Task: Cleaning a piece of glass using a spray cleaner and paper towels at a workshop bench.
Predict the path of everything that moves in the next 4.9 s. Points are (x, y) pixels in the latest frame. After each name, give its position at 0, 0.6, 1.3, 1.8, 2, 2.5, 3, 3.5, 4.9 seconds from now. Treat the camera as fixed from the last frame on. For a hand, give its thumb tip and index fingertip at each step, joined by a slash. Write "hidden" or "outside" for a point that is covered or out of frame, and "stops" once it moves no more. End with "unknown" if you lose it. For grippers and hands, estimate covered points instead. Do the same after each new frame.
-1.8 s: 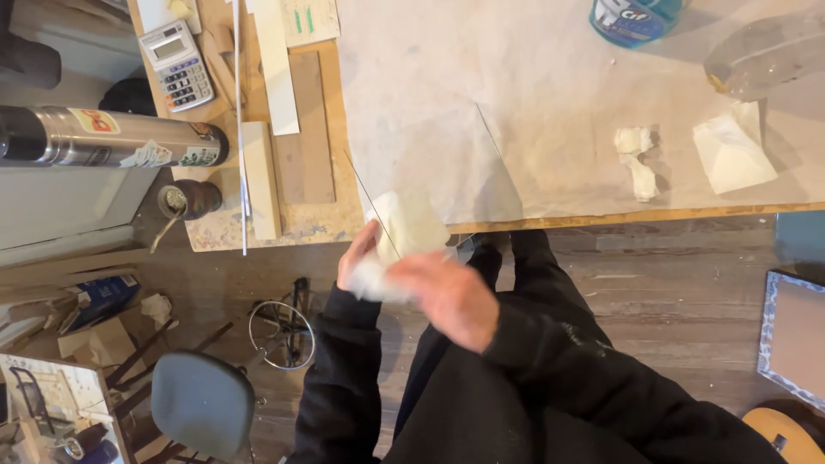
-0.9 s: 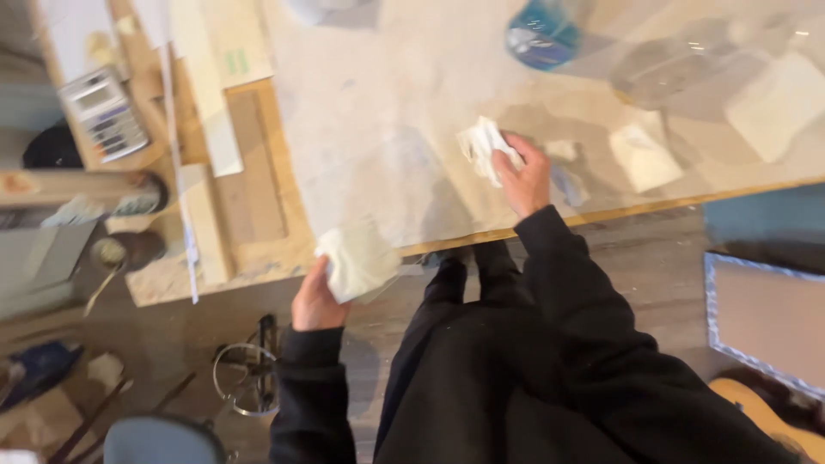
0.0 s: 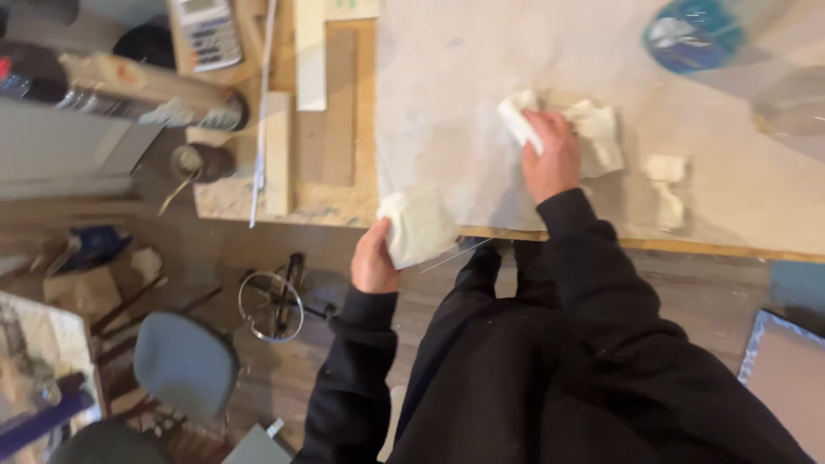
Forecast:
folded square paper towel pad: (418, 226) (421, 223) (399, 228) (427, 225) (395, 229) (432, 207) (420, 208) (395, 221) (423, 229)
folded rectangular paper towel: (521, 119) (510, 116) (345, 162) (449, 127) (355, 165) (353, 200) (386, 232) (446, 227) (516, 142)
left hand: (382, 219)/(396, 211) (403, 244)/(397, 215) (420, 241)/(410, 228) (427, 233)/(418, 221) (422, 244)/(410, 235) (403, 241)/(395, 230) (327, 232)/(384, 226) (312, 225)/(380, 208) (394, 241)/(398, 217)
right hand: (525, 148)/(522, 117) (520, 138)/(514, 116) (406, 183)/(380, 167) (460, 154)/(444, 128) (403, 194)/(376, 168) (390, 220)/(363, 191) (402, 229)/(379, 218) (449, 249)/(434, 224) (515, 166)/(516, 154)

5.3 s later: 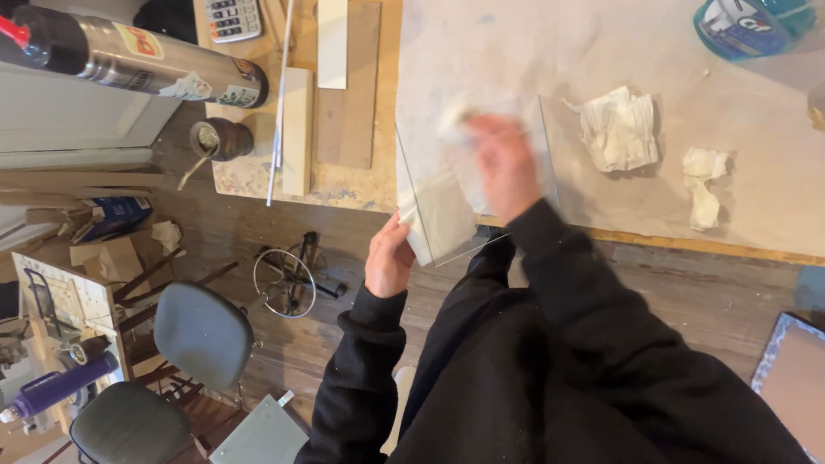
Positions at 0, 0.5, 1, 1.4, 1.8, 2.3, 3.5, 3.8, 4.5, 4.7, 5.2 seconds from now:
folded rectangular paper towel: (455, 120) (445, 209) (514, 167) (492, 177) (462, 191) (490, 218) (467, 236) (468, 234) (515, 189) (442, 235) (549, 177)
left hand: (405, 229)/(412, 203) (408, 231)/(408, 204) (404, 223)/(407, 202) (402, 220)/(405, 199) (404, 220)/(410, 199) (400, 217)/(404, 197) (398, 214)/(403, 193) stops
right hand: (479, 150)/(470, 135) (464, 198)/(445, 193) (523, 176)/(505, 172) (509, 185)/(490, 185) (474, 207)/(460, 208) (485, 224)/(474, 226) (473, 239)/(458, 241) (470, 242)/(460, 244) (506, 225)/(504, 207) (462, 248)/(452, 231) (552, 201)/(544, 186)

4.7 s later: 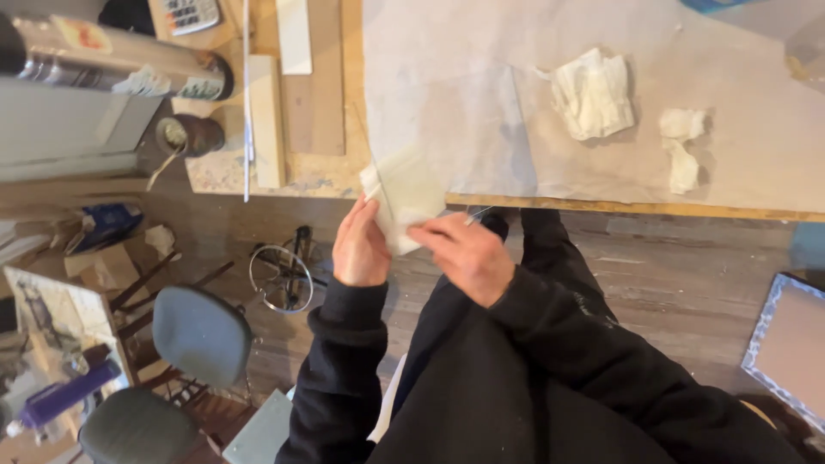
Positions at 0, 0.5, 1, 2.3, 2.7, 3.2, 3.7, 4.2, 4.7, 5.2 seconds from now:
clear glass pane: (449, 157) (445, 152) (437, 150) (436, 157) (440, 163) (430, 91) hidden (456, 195) (79, 410) (453, 192)
folded square paper towel pad: (404, 196) (399, 195) (392, 193) (391, 201) (385, 212) (307, 228) (247, 382) (377, 359) outside (389, 188)
folded rectangular paper towel: (415, 224) (521, 158) (513, 147) (523, 140) (583, 149) outside hidden (61, 67) (471, 126) (586, 143)
left hand: (369, 203)/(373, 181) (368, 204)/(372, 179) (373, 207)/(369, 182) (390, 214)/(376, 188) (382, 211)/(379, 208) (285, 277)/(263, 215) (220, 435)/(186, 337) (319, 400)/(285, 298) outside (377, 214)/(383, 204)
right hand: (437, 236)/(425, 220) (526, 182)/(517, 168) (517, 167)/(515, 147) (523, 143)/(529, 117) (584, 141)/(594, 107) outside unknown

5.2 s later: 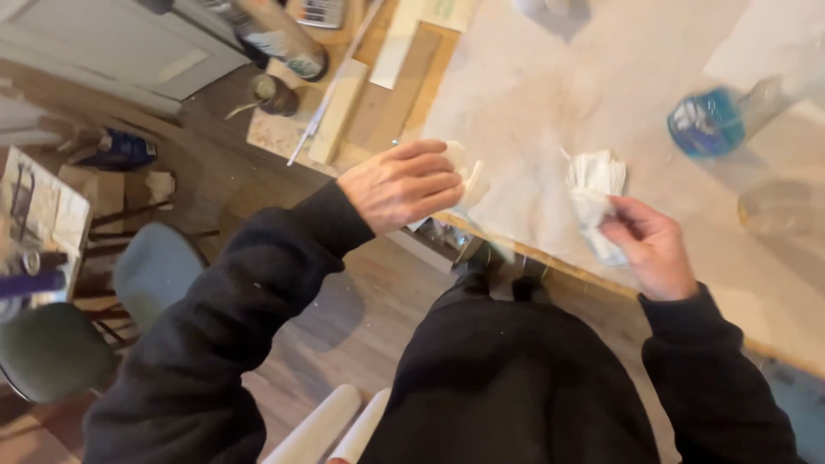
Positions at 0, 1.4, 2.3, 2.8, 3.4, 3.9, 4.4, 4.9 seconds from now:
clear glass pane: (505, 200) (512, 177) (510, 186) (508, 191) (511, 194) (512, 190) (508, 199) (586, 190)
folded square paper towel pad: (464, 178) (456, 178) (453, 185) (452, 189) (452, 189) (456, 189) (432, 199) (443, 178)
folded rectangular paper towel: (597, 222) (489, 244) (508, 229) (509, 230) (486, 241) (560, 276) (593, 309) (619, 291)
left hand: (445, 192)/(456, 186) (448, 189)/(455, 187) (443, 199)/(451, 194) (443, 199)/(451, 195) (443, 198)/(449, 196) (448, 202)/(453, 199) (417, 217)/(424, 205) (412, 202)/(422, 145)
right hand: (607, 231)/(605, 201) (501, 244)/(482, 249) (519, 229)/(502, 230) (524, 227)/(508, 229) (493, 241)/(477, 244) (585, 269)/(558, 270) (616, 313)/(602, 298) (642, 292)/(620, 264)

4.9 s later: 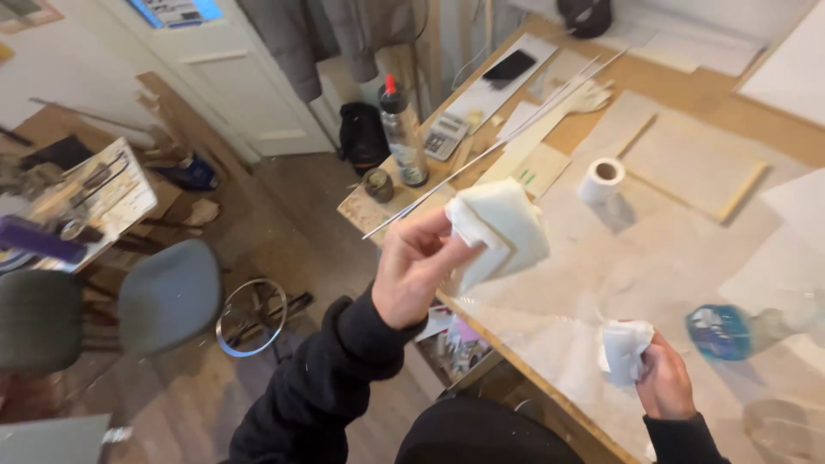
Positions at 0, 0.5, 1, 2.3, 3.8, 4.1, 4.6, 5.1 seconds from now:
clear glass pane: (599, 245) (681, 211) (691, 187) (493, 210) (496, 227) (493, 224) (482, 217) (488, 216)
folded square paper towel pad: (499, 232) (499, 229) (523, 209) (434, 206) (462, 214) (458, 214) (444, 212) (438, 213)
folded rectangular paper towel: (624, 351) (679, 188) (683, 170) hidden (731, 339) stops
blue Cif spray bottle: (735, 331) (735, 331) (735, 331) (735, 331) (569, 307) (568, 322) (623, 344) (702, 302)
left hand: (475, 247)/(485, 209) (469, 250)/(483, 206) (493, 228)/(507, 183) (431, 205)/(430, 195) (455, 218)/(454, 203) (447, 212)/(448, 207) (428, 205)/(440, 204) (424, 202)/(435, 199)
right hand: (644, 353)/(623, 326) (715, 180)/(685, 158) (715, 157)/(692, 138) (705, 199)/(807, 171) (532, 260)/(542, 261) (525, 303)/(532, 304) (602, 301)/(604, 294) (699, 260)/(707, 248)

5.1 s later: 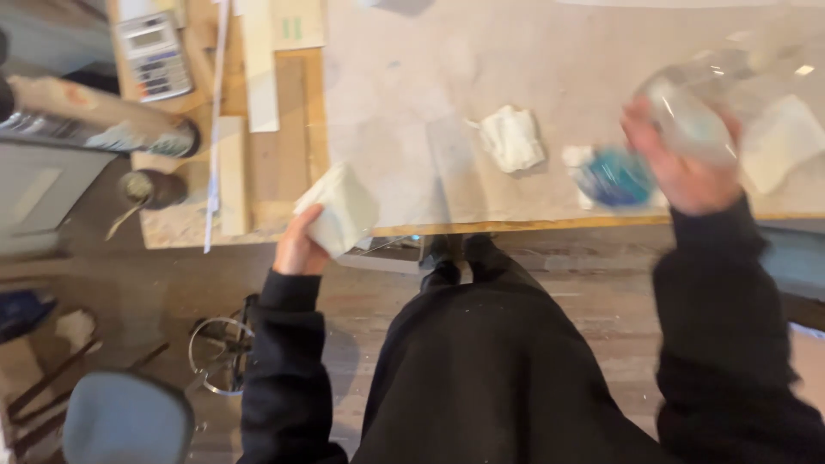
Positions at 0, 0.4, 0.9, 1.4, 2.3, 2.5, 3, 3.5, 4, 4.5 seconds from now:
small twisted paper towel scrap: (576, 170) (576, 170) (580, 162) (440, 127) (465, 206) (445, 194) (288, 277) (399, 201) (427, 157) (419, 151)
blue Cif spray bottle: (641, 157) (624, 74) (607, 90) stops
right hand: (629, 125)/(631, 107) (625, 33)/(635, 36) (580, 189)/(578, 157) (446, 131)/(441, 113) (477, 214)/(474, 198) (455, 199)/(450, 186) (311, 283)/(288, 277) (409, 206)/(403, 192) (435, 165)/(433, 152) (419, 151)/(412, 131)

